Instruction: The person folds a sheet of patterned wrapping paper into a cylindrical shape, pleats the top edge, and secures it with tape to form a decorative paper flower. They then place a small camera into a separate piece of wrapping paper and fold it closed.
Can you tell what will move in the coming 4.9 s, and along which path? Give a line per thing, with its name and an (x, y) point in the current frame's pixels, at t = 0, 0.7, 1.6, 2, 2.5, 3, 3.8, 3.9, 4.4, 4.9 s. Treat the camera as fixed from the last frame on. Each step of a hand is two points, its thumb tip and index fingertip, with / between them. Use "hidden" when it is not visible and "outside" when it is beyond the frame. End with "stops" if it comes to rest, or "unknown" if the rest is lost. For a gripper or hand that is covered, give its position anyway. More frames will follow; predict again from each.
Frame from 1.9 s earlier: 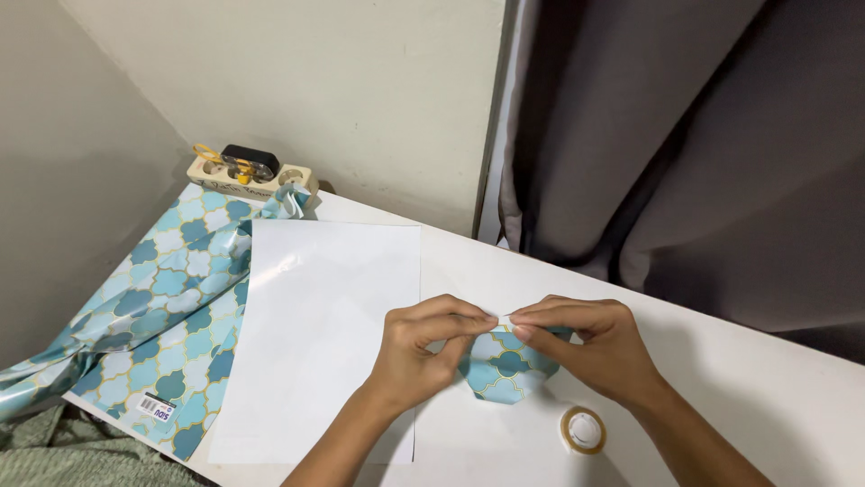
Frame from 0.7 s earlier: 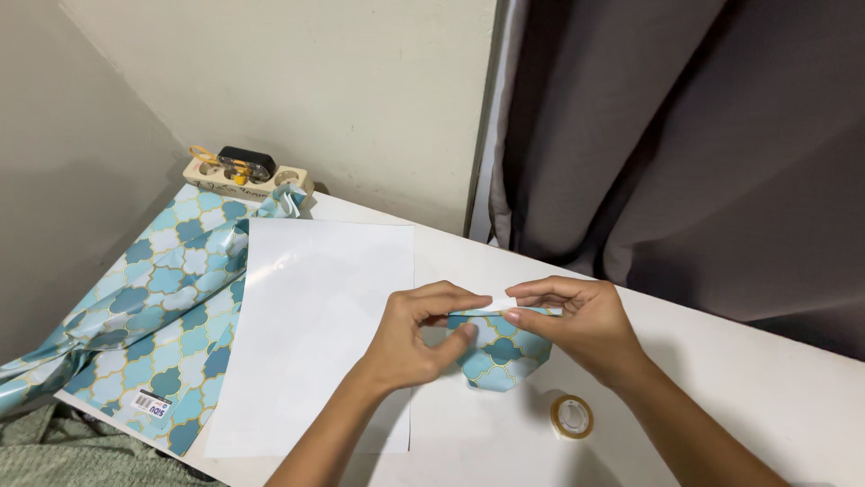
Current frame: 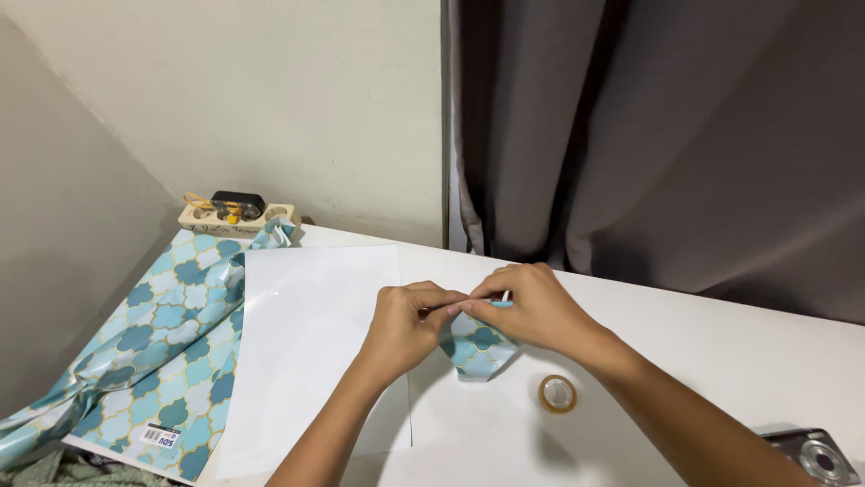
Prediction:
small package in teal patterned wrapping paper: (478, 341) (481, 348) (473, 317) (463, 353) (464, 373) (467, 372) (466, 361) stops
left hand: (456, 306)/(465, 298) (450, 307)/(458, 302) (434, 286)/(441, 279) (433, 417)/(445, 413) (431, 440)/(440, 439) (430, 433)/(436, 435) (455, 434)/(459, 426) (456, 437)/(462, 420) (429, 439)/(430, 432) (441, 436)/(441, 432)
right hand: (467, 309)/(468, 302) (506, 306)/(506, 305) (510, 281)/(505, 275) (508, 400)/(501, 401) (503, 427)/(500, 425) (505, 415)/(510, 417) (508, 437)/(478, 416) (506, 438)/(472, 417) (523, 438)/(498, 417) (517, 423)/(502, 412)

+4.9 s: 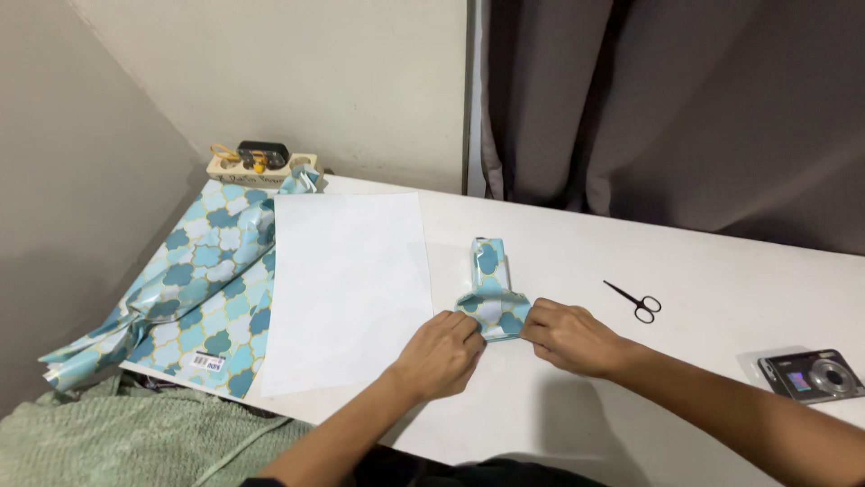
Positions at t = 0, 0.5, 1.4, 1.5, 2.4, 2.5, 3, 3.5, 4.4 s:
small package in teal patterned wrapping paper: (491, 291) (491, 258) (493, 312) (494, 308) (495, 313) (494, 311) (493, 317) (490, 309) (494, 321)
left hand: (470, 351)/(470, 348) (459, 262)/(473, 252) (465, 275)/(468, 274) (466, 274)/(469, 273) (460, 284)/(461, 284) (456, 283)/(461, 284) (457, 287)/(476, 269) (428, 304)/(458, 276) (461, 289)/(464, 280)
right hand: (538, 342)/(524, 334) (524, 255)/(516, 246) (507, 270)/(501, 270) (506, 268)/(498, 269) (515, 282)/(499, 282) (510, 279)/(492, 276) (515, 286)/(488, 277) (560, 293)/(516, 269) (506, 279)/(503, 276)

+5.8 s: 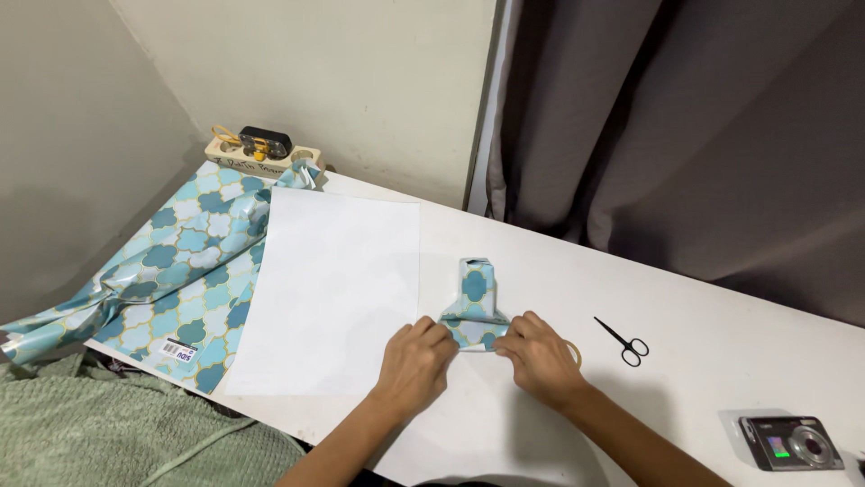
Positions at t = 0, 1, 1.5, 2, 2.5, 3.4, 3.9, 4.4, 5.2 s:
small package in teal patterned wrapping paper: (476, 306) (476, 300) (474, 299) (479, 294) (478, 301) (485, 323) (486, 278) (489, 291) (487, 302)
left hand: (444, 354)/(450, 354) (453, 336)/(444, 335) (449, 336)/(444, 327) (452, 344)/(453, 337) (450, 351)/(448, 351) (451, 289)/(459, 290) (465, 243)/(468, 239) (465, 255)/(470, 255) (449, 277)/(464, 275)
right hand: (503, 352)/(495, 349) (501, 338)/(510, 338) (499, 341)/(504, 333) (519, 352)/(496, 333) (525, 356)/(520, 352) (513, 287)/(503, 285) (508, 241)/(502, 237) (498, 259)/(494, 255) (520, 275)/(498, 274)

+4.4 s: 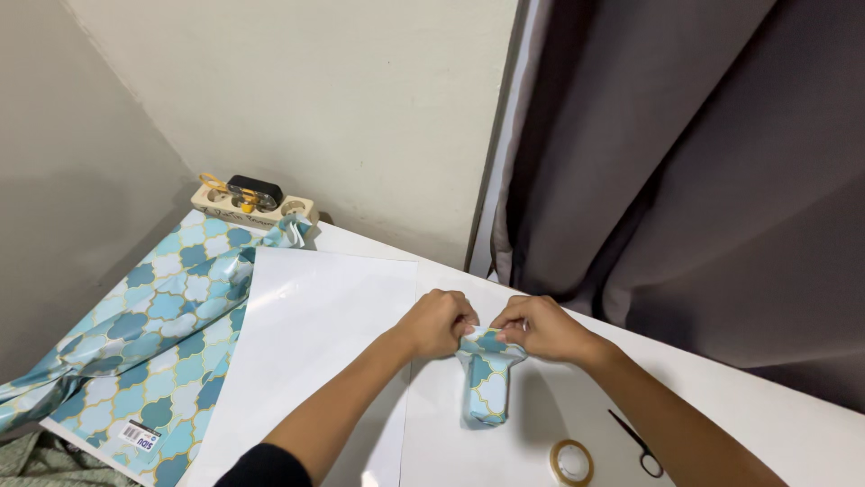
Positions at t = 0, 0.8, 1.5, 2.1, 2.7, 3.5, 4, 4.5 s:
small package in teal patterned wrapping paper: (488, 375) (485, 386) (488, 386) (486, 385) (499, 359) (494, 410) stops
left hand: (463, 329)/(468, 329) (444, 354)/(461, 352) (431, 358)/(444, 362) (451, 362)/(454, 346) (485, 346)/(481, 345) (491, 365)/(486, 361) (485, 368)/(484, 369) (486, 399)/(477, 396)
right hand: (499, 339)/(495, 333) (524, 357)/(499, 354) (529, 363)/(515, 360) (516, 350)/(511, 351) (526, 348)/(522, 344) (505, 399)/(496, 371) (505, 399)/(499, 382) (508, 395)/(503, 387)

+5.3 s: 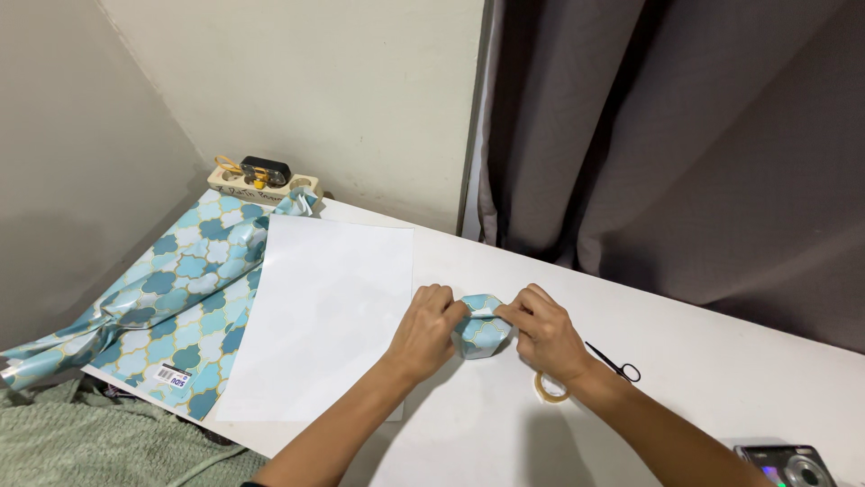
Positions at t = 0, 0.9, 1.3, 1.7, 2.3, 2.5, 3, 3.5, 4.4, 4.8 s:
left hand: (447, 329)/(462, 315) (466, 322)/(473, 270) (477, 318)/(475, 280) (476, 313)/(472, 287) (477, 325)/(471, 303) (473, 327)/(470, 304) (470, 340)/(462, 312) (454, 342)/(453, 308) (474, 318)/(469, 304) (477, 336)/(492, 305)
right hand: (523, 323)/(495, 312) (500, 320)/(494, 299) (496, 320)/(492, 293) (493, 310)/(490, 288) (491, 322)/(488, 311) (490, 323)/(485, 311) (488, 341)/(480, 320) (485, 342)/(473, 322) (504, 358)/(482, 331) (503, 362)/(488, 343)

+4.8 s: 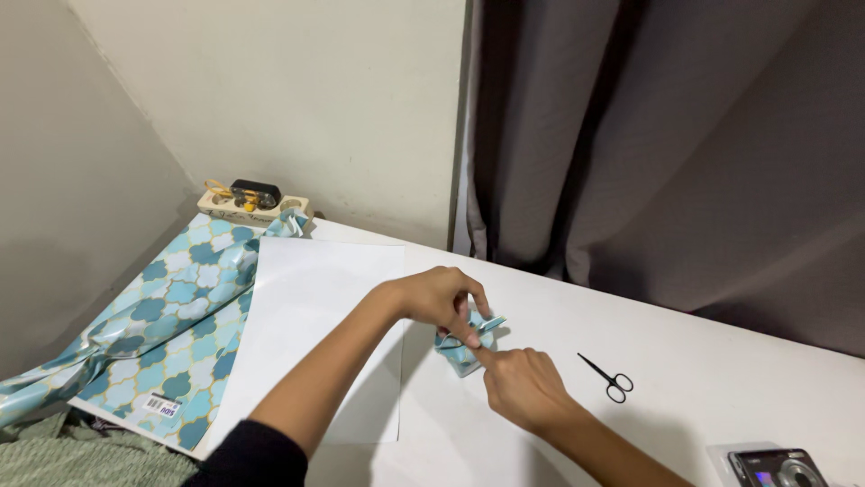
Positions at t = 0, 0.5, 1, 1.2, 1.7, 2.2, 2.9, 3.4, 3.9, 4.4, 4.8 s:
small package in teal patterned wrapping paper: (466, 342) (464, 339) (464, 339) (464, 341) (461, 342) (459, 334) stops
left hand: (469, 347)/(483, 315) (459, 344)/(502, 316) (454, 339)/(483, 314) (460, 336)/(482, 317) (460, 330)/(479, 318) (463, 312)/(469, 302) (472, 300)/(486, 287) (444, 308)/(481, 308) (453, 301)/(468, 306) (447, 302)/(456, 299) (453, 304)/(456, 304)
right hand: (496, 372)/(480, 354) (502, 377)/(476, 340) (512, 382)/(476, 336) (510, 382)/(476, 338) (503, 379)/(474, 338) (480, 359)/(471, 329) (465, 349)/(469, 318) (463, 349)/(466, 322) (464, 348)/(465, 325) (474, 319)/(475, 311) (471, 320)/(476, 313)

